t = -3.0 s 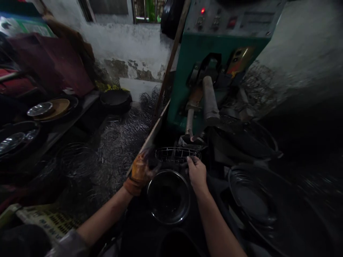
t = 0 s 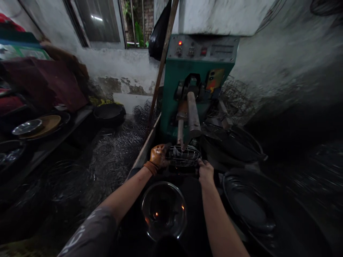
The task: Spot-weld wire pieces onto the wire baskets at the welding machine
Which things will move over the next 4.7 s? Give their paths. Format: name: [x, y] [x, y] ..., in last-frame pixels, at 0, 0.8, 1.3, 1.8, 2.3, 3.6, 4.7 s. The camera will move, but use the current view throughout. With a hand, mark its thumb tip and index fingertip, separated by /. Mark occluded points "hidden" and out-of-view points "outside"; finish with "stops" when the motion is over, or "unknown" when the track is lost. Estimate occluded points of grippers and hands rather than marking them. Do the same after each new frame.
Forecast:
right hand: [197, 153]/[199, 161] [197, 157]/[201, 163] [199, 159]/[199, 165] [181, 158]/[181, 158] [189, 157]/[188, 158] [184, 157]/[185, 158] [197, 157]/[195, 157]

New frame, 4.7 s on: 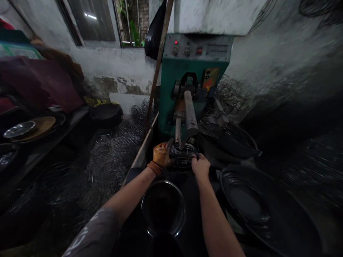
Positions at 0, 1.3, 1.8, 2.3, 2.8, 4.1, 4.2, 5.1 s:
round wire basket: [183, 153] [183, 160] [183, 162] [184, 164] [178, 165] stops
metal pliers: hidden hidden hidden [203, 199] [182, 190] [180, 187] [180, 186] [181, 184]
left hand: [176, 158]/[172, 140] [172, 164]/[169, 155] [171, 167]/[169, 154] [174, 169]/[171, 157] [167, 170]/[166, 160] [165, 174]/[164, 163] stops

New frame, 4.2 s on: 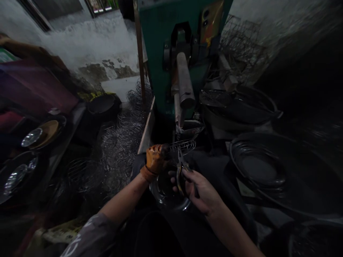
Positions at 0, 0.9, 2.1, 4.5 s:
round wire basket: [180, 147] [179, 145] [181, 143] [179, 132]
left hand: [169, 157]/[166, 146] [169, 158]/[166, 148] [171, 152]/[168, 143] [168, 143]/[160, 133]
right hand: [178, 170]/[178, 169] [180, 169]/[180, 169] [185, 165]/[183, 164] [214, 154]/[212, 155]

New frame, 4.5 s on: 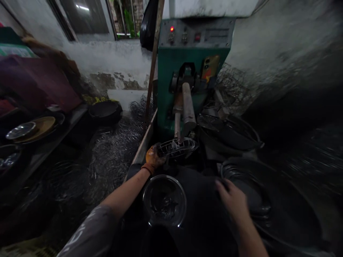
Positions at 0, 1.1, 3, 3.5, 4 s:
left hand: [166, 156]/[160, 145] [170, 154]/[167, 140] [171, 154]/[172, 140] [173, 152]/[173, 140] unknown
right hand: [208, 172]/[207, 174] [188, 150]/[188, 150] [196, 151]/[195, 155] [194, 151]/[193, 155] [184, 150]/[184, 153]

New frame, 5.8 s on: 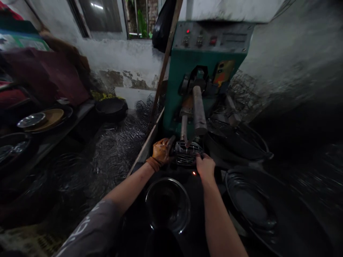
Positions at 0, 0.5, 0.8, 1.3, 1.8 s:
left hand: [176, 157]/[172, 139] [157, 158]/[156, 152] [168, 157]/[166, 143] [175, 155]/[173, 141] [176, 156]/[174, 142]
right hand: [198, 154]/[197, 156] [188, 156]/[188, 159] [180, 152]/[181, 152] [192, 153]/[191, 156] [194, 153]/[192, 155]

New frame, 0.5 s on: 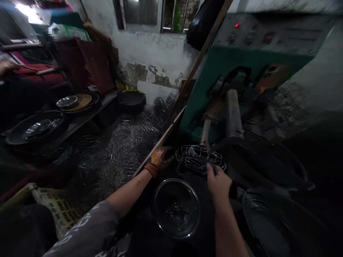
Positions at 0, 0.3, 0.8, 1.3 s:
left hand: [173, 158]/[172, 151] [183, 159]/[183, 144] [193, 158]/[193, 144] [194, 160]/[193, 145]
right hand: [209, 163]/[206, 166] [199, 156]/[199, 157] [212, 161]/[210, 163] [214, 161]/[211, 162]

